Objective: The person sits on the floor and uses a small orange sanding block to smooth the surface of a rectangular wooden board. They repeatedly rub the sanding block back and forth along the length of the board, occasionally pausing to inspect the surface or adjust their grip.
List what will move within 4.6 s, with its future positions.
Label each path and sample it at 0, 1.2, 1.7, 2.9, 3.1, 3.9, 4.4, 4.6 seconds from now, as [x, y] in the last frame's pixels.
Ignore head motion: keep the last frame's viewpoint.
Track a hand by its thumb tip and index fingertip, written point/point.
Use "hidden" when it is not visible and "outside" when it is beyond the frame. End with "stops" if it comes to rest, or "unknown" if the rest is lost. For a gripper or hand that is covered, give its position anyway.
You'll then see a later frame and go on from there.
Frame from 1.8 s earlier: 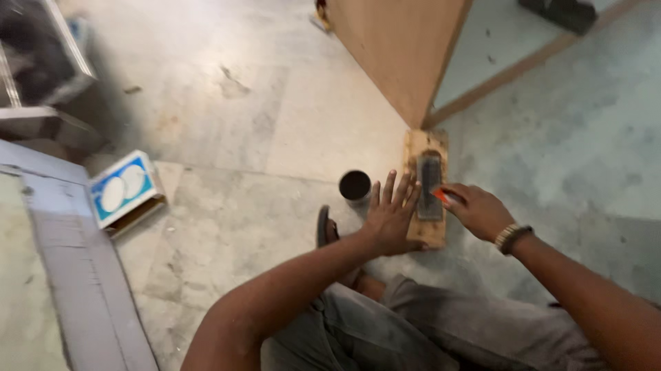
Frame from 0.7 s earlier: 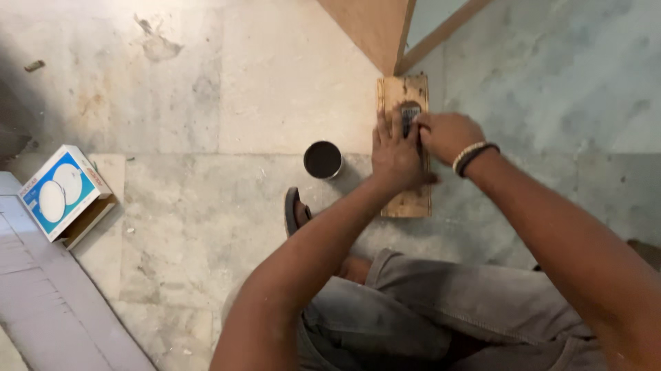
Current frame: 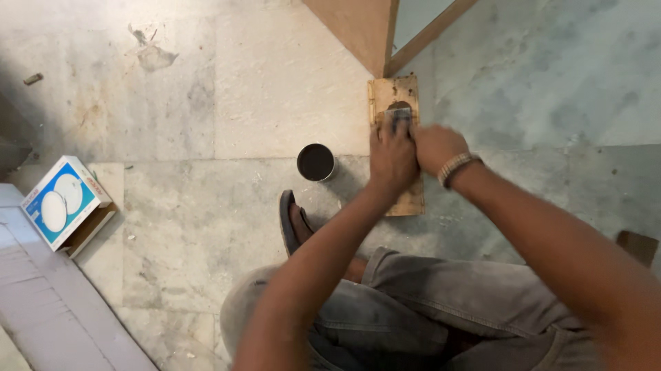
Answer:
orange metal plane blade: hidden [419, 126] [417, 135] [417, 141] [419, 162] [416, 167] [415, 147] [408, 154]
left hand: [416, 153]/[409, 133] [436, 185]/[417, 125] [434, 191]/[419, 129] [434, 191]/[419, 132] [424, 222]/[418, 155] [411, 218]/[412, 159] [421, 195]/[411, 140] [417, 208]/[404, 146]
right hand: [418, 141]/[418, 141] [425, 131]/[420, 126] [424, 137]/[424, 140] [422, 147]/[422, 147] [430, 165]/[429, 162] [423, 174]/[423, 171] [422, 160]/[418, 152] [413, 162]/[413, 162]

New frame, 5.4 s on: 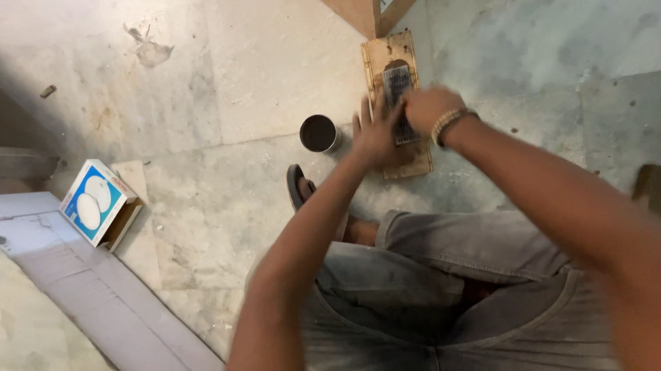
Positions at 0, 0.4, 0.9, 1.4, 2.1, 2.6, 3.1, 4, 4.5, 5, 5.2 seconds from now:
orange metal plane blade: [404, 102] [398, 96] [407, 114] [401, 144] [409, 94] hidden hidden [401, 106] [403, 102] hidden hidden
left hand: [418, 157]/[402, 95] [411, 154]/[395, 88] [422, 172]/[402, 108] [414, 194]/[398, 127] [416, 150]/[403, 85] [425, 157]/[404, 91] [431, 154]/[413, 93] [406, 155]/[391, 88] [410, 156]/[393, 93] [431, 167]/[413, 91] [429, 153]/[410, 80]
right hand: [409, 106]/[411, 104] [403, 98]/[403, 99] [416, 120]/[416, 118] [408, 139]/[409, 139] [412, 97]/[412, 94] [412, 97]/[422, 96] [433, 102]/[435, 100] [400, 107]/[401, 97] [403, 104]/[402, 92] [423, 104]/[423, 99] [415, 95]/[416, 94]

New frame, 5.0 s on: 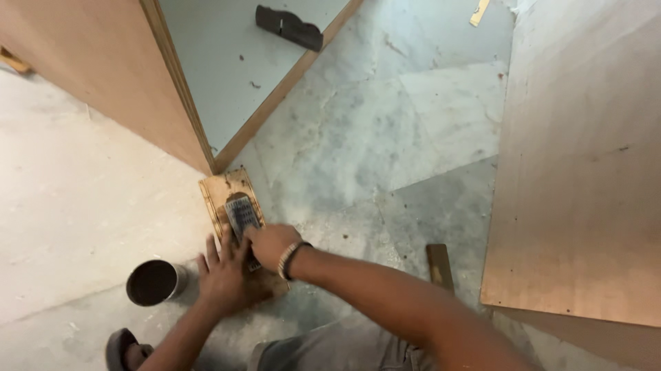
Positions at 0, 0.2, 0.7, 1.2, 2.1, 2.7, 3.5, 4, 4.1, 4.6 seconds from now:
left hand: [277, 296]/[246, 233] [272, 283]/[241, 225] [275, 268]/[244, 215] [284, 265]/[255, 215] [271, 281]/[246, 234] [281, 268]/[249, 215] [287, 318]/[259, 255] [288, 300]/[257, 242] [289, 314]/[258, 253] [284, 314]/[254, 250]
right hand: [256, 242]/[256, 237] [248, 236]/[249, 234] [251, 224]/[250, 222] [264, 222]/[265, 218] [263, 252]/[265, 239] [256, 222]/[258, 221] [268, 268]/[270, 258] [270, 251]/[266, 246] [269, 259]/[268, 253] [265, 258]/[266, 251]

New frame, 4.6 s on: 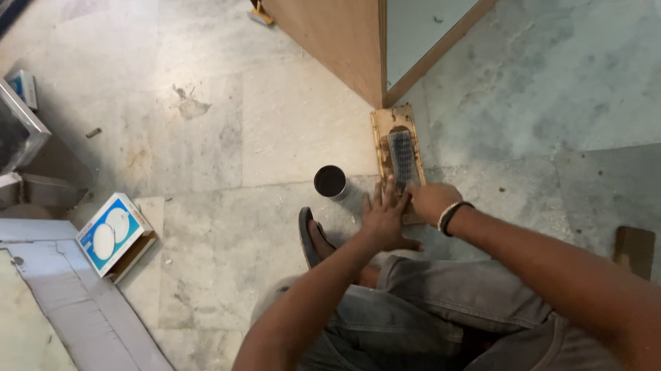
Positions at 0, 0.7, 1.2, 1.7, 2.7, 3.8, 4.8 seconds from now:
orange metal plane blade: [409, 194] [441, 225] [410, 231] [354, 249] [368, 265] [403, 224] [401, 223]
left hand: [419, 252]/[407, 188] [313, 167]/[326, 164] [312, 168]/[340, 171] [264, 191]/[343, 149] [258, 185]/[325, 144] [371, 214]/[377, 202] [367, 217]/[375, 200]
right hand: [414, 198]/[416, 193] [453, 206]/[415, 200] [421, 221]/[389, 211] [358, 266]/[349, 234] [375, 277]/[362, 250] [423, 215]/[406, 202] [423, 215]/[406, 205]

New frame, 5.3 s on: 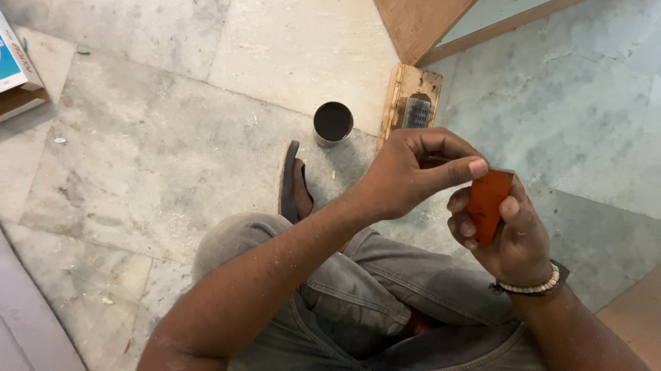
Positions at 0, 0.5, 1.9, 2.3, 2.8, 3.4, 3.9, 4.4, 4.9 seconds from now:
orange metal plane blade: [489, 204] [499, 201] [482, 206] [479, 189] [415, 144] [428, 151] [438, 156] [414, 185] [395, 181]
left hand: [477, 168]/[476, 169] [478, 177]/[493, 170] [485, 191]/[502, 174] [469, 149]/[480, 127] [304, 16]/[311, 9] [259, 10]/outside [266, 30]/[370, 13] [333, 81]/[416, 55] [311, 82]/[404, 55]
right hand: [515, 199]/[482, 179] [526, 198]/[483, 183] [507, 201]/[467, 183] [508, 176]/[466, 168] [420, 149]/[420, 128] [339, 115]/[352, 116] [451, 161]/[444, 152] [426, 212]/[422, 172] [406, 214]/[404, 170]

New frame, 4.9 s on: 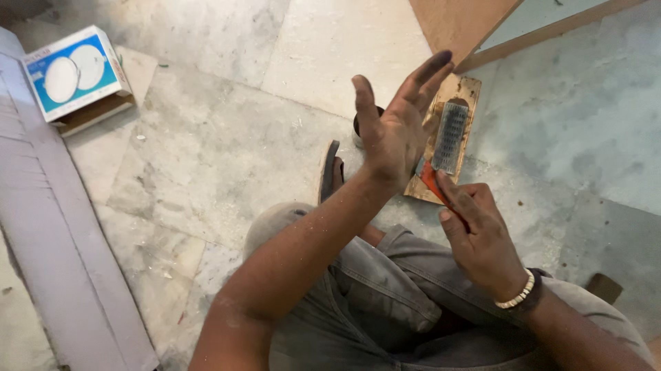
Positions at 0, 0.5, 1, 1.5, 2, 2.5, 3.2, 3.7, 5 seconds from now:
orange metal plane blade: [432, 181] [497, 184] [430, 180] [483, 198] [440, 189] [456, 211] [483, 159] [469, 167] [466, 169]
left hand: [354, 87]/[444, 61] [332, 78]/[419, 47] [362, 90]/[443, 62] [364, 87]/[449, 68] [368, 92]/[454, 87] [361, 87]/[448, 81] [469, 234]/[460, 159] [451, 218]/[463, 160] [444, 244]/[445, 201]
right hand: [442, 214]/[442, 172] [520, 195]/[483, 175] [438, 212]/[434, 168] [496, 215]/[470, 194] [448, 222]/[447, 189] [469, 222]/[448, 201] [484, 176]/[486, 146] [469, 177]/[472, 156] [473, 184]/[467, 160]

